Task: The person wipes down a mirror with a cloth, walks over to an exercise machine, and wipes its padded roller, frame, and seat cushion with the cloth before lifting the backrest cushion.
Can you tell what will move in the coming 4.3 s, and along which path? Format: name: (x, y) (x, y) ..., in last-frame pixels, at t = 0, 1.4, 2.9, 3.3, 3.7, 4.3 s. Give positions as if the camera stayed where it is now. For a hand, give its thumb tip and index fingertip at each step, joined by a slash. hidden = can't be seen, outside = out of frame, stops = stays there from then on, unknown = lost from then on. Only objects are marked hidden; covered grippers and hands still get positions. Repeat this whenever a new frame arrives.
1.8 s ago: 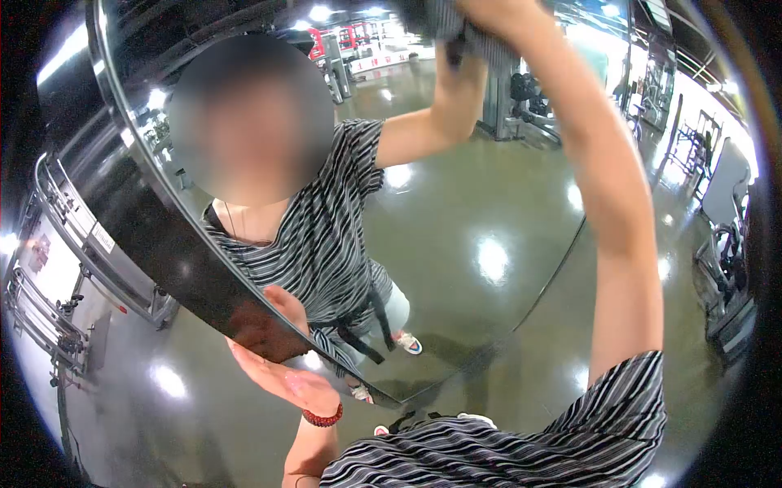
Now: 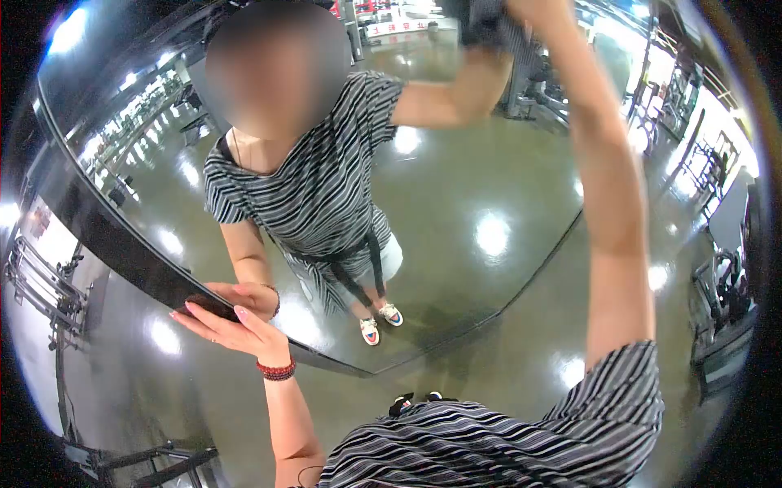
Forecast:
gray and black cleaning cloth: hidden (475, 233) (428, 254) (308, 269) (255, 268) (384, 206)

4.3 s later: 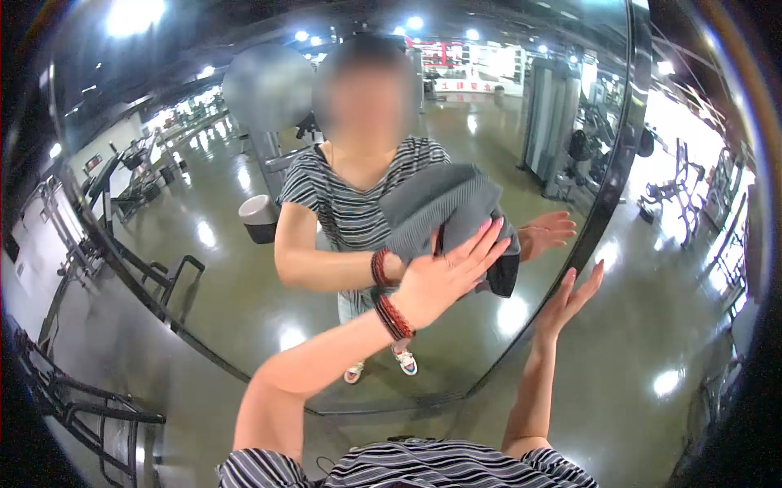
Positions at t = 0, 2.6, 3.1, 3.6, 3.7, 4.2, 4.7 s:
gray and black cleaning cloth: (452, 232) outside (468, 237) (521, 87) (543, 51) (585, 110) (464, 293)
left hand: (474, 276)/(502, 236) outside (479, 281)/(512, 251) (541, 136)/(578, 91) (548, 38)/outside (590, 79)/(592, 34) (471, 311)/(500, 290)
right hand: (575, 271)/(601, 260) (583, 231)/(591, 210) (588, 232)/(593, 210) (582, 237)/(591, 213) (582, 237)/(591, 214) (597, 237)/(599, 212) (570, 262)/(593, 245)

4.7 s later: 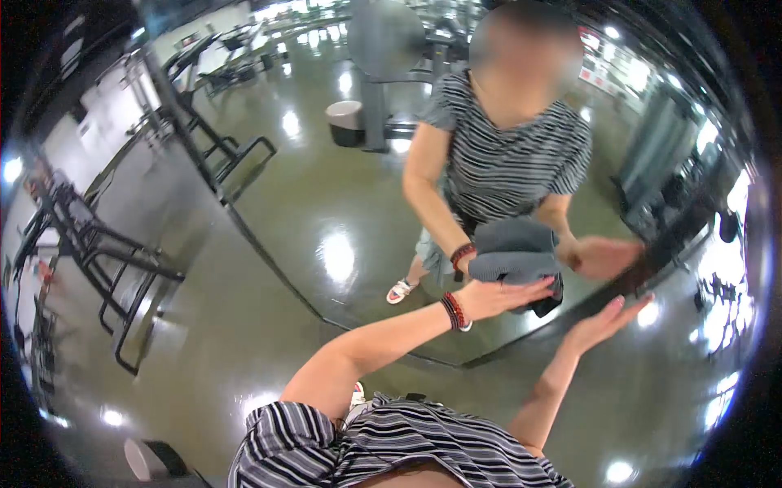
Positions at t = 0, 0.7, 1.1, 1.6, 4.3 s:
gray and black cleaning cloth: (516, 271) (310, 226) (290, 222) (352, 166) hidden
left hand: (514, 292)/(549, 286) (329, 217)/(295, 208) (271, 229)/(265, 224) (378, 189)/(323, 138) unknown
right hand: (623, 297)/(650, 295) (635, 296)/(653, 294) (642, 301)/(659, 300) (632, 298)/(653, 298) unknown

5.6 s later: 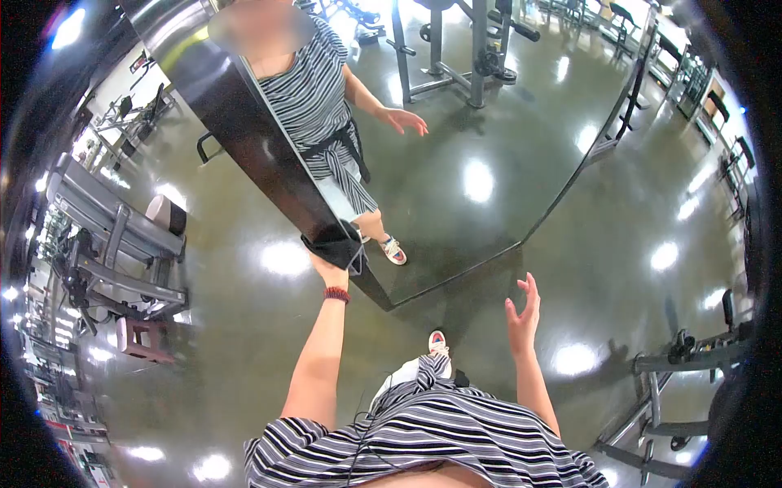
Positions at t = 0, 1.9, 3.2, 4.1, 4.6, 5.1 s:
gray and black cleaning cloth: (335, 248) hidden (291, 158) outside (451, 195) (527, 193)

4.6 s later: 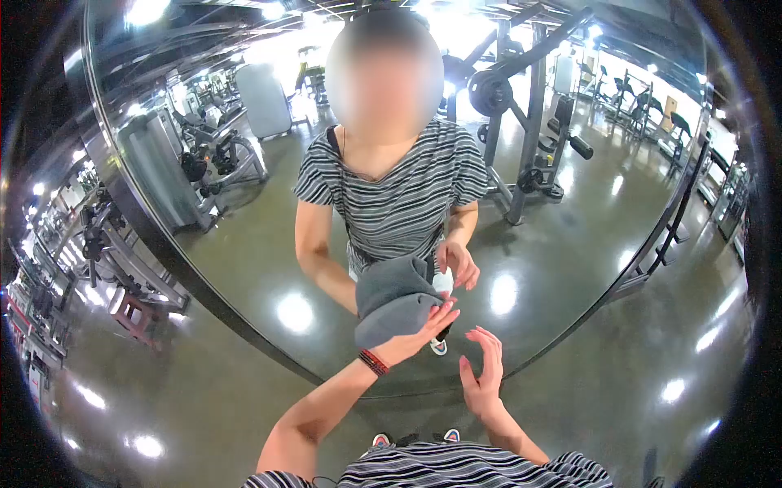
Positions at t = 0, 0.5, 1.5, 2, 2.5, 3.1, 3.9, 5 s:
gray and black cleaning cloth: (397, 315) (481, 333) (415, 301) (459, 220) (540, 22) (483, 323) hidden (537, 310)
left hand: (427, 328)/(455, 309) (483, 371)/(511, 344) (348, 332)/(302, 308) unknown
right hand: (466, 360)/(473, 334) (512, 354)/(501, 335) (399, 331)/(364, 322) unknown

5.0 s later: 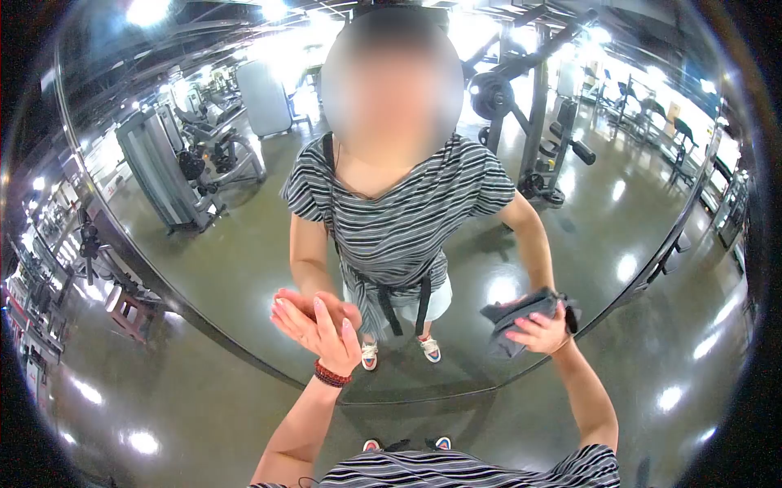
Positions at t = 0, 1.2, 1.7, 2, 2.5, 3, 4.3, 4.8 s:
gray and black cleaning cloth: (530, 323) (645, 226) (427, 341) (539, 314) (542, 340) (660, 211) (689, 140) (377, 250)
left hand: (344, 321)/(311, 295) (335, 320)/(302, 295) (329, 319)/(299, 296) (329, 320)/(295, 295) (324, 320)/(290, 295) (331, 317)/(300, 293) (334, 324)/(302, 294) (331, 324)/(304, 294)
right hand: (518, 331)/(508, 328) (642, 226)/(662, 217) (410, 354)/(398, 342) (508, 319)/(543, 307) (566, 332)/(565, 334) (665, 195)/(682, 204) (685, 115)/(708, 126) (364, 284)/(307, 266)

